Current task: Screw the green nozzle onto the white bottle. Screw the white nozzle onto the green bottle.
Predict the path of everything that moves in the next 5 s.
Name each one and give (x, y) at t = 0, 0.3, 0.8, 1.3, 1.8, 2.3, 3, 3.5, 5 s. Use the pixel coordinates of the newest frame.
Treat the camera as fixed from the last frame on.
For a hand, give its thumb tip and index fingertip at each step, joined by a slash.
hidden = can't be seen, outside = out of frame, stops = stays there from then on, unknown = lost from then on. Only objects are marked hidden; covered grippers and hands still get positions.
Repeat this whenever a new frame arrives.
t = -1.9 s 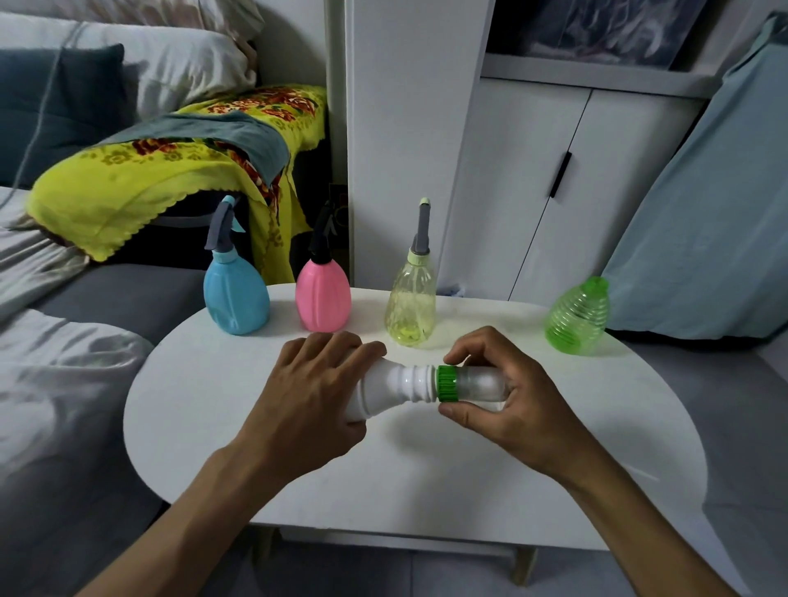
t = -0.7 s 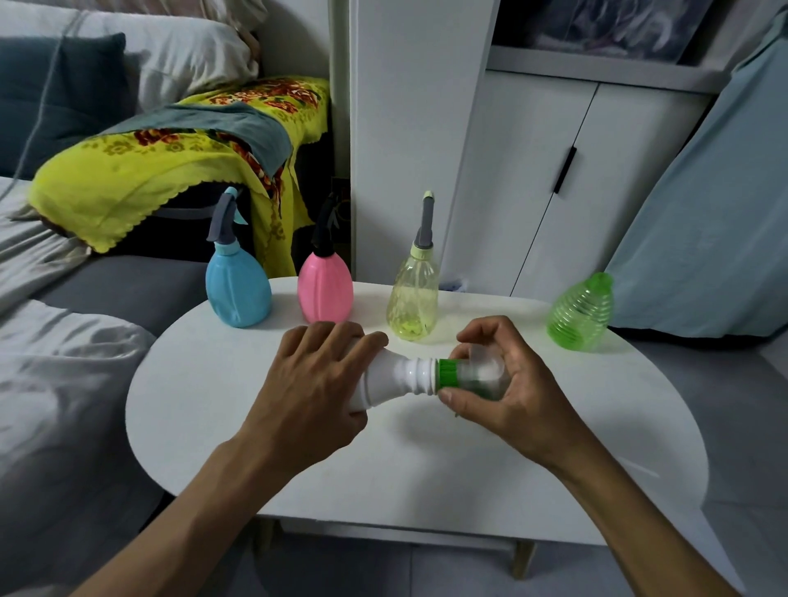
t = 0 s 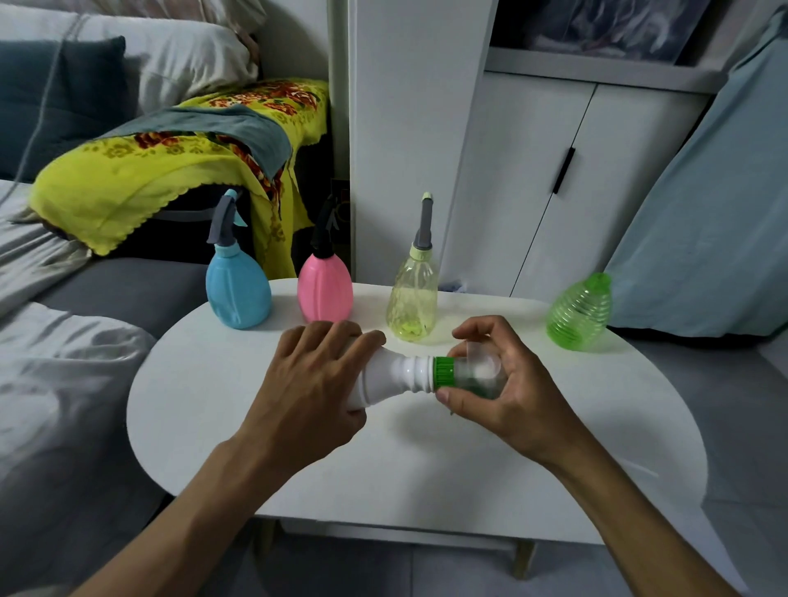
white plastic bottle: (362, 378) (364, 376) (364, 382) (424, 444) (436, 408) (454, 440) (492, 423) (503, 411) (528, 285)
green and clear spray nozzle: (475, 370) (476, 371) (479, 376) (506, 295) (504, 270) (561, 315) (575, 316) (580, 312) (534, 234)
left hand: (359, 415)/(369, 346) (360, 416)/(370, 346) (360, 420)/(374, 348) (433, 447)/(458, 396) (452, 436)/(452, 366) (462, 481)/(476, 426) (498, 484)/(479, 406) (502, 475)/(476, 390) (437, 370)/(430, 339)
right hand: (438, 392)/(456, 338) (439, 395)/(455, 337) (442, 395)/(459, 337) (488, 349)/(442, 318) (494, 323)/(470, 304) (485, 345)/(501, 363) (492, 342)/(512, 352) (494, 338)/(513, 354) (499, 310)/(531, 293)

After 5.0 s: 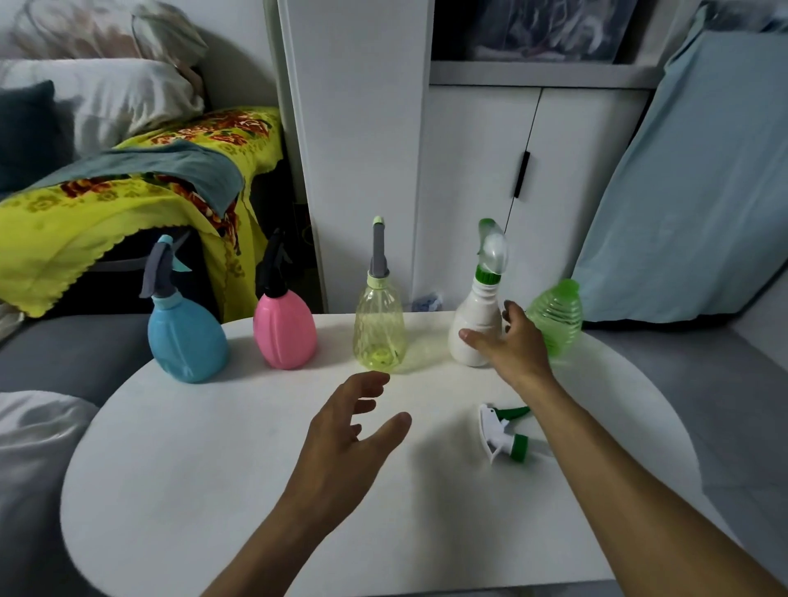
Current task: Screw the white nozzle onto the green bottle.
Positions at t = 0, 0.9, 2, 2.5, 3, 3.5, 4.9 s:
white plastic bottle: (475, 327) (472, 348) stops
green ribbed bottle: (555, 319) (604, 314) (365, 439) (398, 449) (399, 449) (372, 449) (358, 457)
white spray nozzle with green trigger: (499, 432) (499, 432) (531, 326) (628, 293) (504, 341) (456, 387) (458, 441)
left hand: (404, 412)/(393, 378) (412, 416)/(402, 380) (405, 481)/(375, 369) (409, 489)/(394, 379) (404, 488)/(392, 380) (377, 479)/(378, 378) (347, 482)/(383, 389)
right hand: (469, 329)/(501, 306) (573, 298)/(615, 289) (533, 341)/(529, 341) (612, 310)/(598, 291) (483, 370)/(478, 338) (436, 411)/(430, 380) (418, 446)/(430, 401)

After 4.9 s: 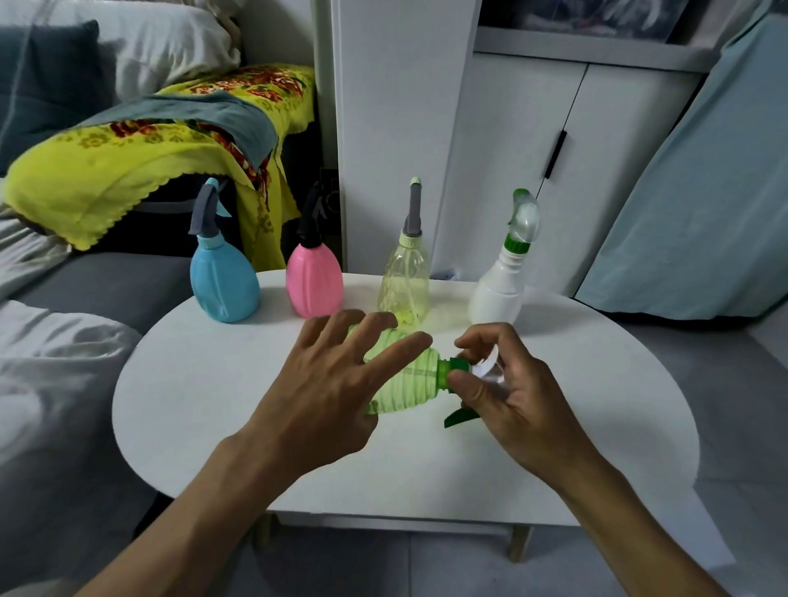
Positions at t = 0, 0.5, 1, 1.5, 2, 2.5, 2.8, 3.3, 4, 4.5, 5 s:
green ribbed bottle: (396, 375) (396, 374) (400, 375) (402, 377) (422, 397) (433, 448) (441, 424) (461, 425) (467, 408) (467, 377) (600, 305)
white spray nozzle with green trigger: (485, 373) (485, 377) (489, 374) (494, 376) (497, 303) (504, 301) (501, 289) (524, 294) (523, 284) (515, 267) (637, 236)
left hand: (371, 414)/(413, 332) (370, 412)/(410, 333) (372, 415)/(413, 334) (382, 419)/(417, 336) (450, 395)/(443, 353) (440, 410)/(468, 419) (448, 390)/(466, 392) (463, 434)/(488, 406) (479, 423)/(485, 388) (471, 400)/(457, 335) (426, 371)/(424, 344)
right hand: (445, 378)/(458, 343) (439, 391)/(455, 337) (445, 382)/(460, 342) (447, 380)/(468, 341) (526, 314)/(476, 313) (505, 333)/(460, 318) (500, 325)/(469, 319) (518, 319)/(475, 306) (514, 312)/(484, 311) (456, 370)/(474, 314) (577, 301)/(611, 270)

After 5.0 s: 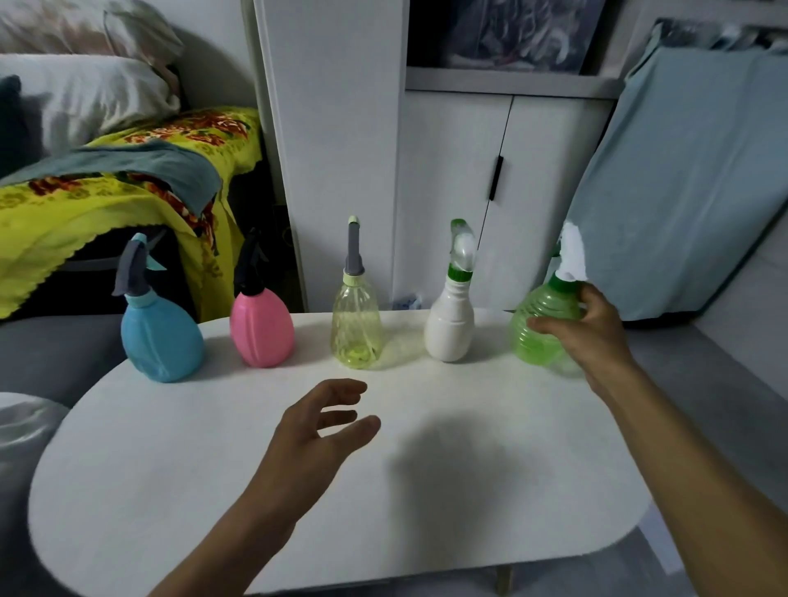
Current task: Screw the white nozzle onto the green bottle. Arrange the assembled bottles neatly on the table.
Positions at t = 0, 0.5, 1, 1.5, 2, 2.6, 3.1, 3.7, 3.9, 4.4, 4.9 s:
green ribbed bottle: (544, 325) (529, 327) stops
white spray nozzle with green trigger: (569, 256) (546, 268) stops
pink spray bottle: (261, 325) (261, 325) (261, 325) (254, 322) (249, 317) (251, 317) (251, 317) (272, 311) stops
clear yellow spray bottle: (356, 322) (356, 322) (356, 322) (356, 322) (356, 322) (356, 322) (356, 322) (355, 310) stops
left hand: (374, 418)/(369, 390) (377, 427)/(373, 396) (167, 352)/(93, 334) (185, 345)/(110, 309) (186, 347)/(139, 314) (181, 352)/(140, 315) (147, 358)/(109, 335) (290, 320)/(247, 283) (290, 325)/(250, 287) (400, 364)/(382, 319) (468, 343)/(434, 305)
right hand: (524, 323)/(552, 289) (513, 334)/(548, 297) (327, 375)/(333, 345) (224, 360)/(288, 303) (216, 350)/(286, 291) (234, 331)/(273, 285) (317, 386)/(349, 361) (334, 318)/(373, 290) (335, 314)/(371, 284) (479, 363)/(514, 349) (504, 332)/(541, 308)

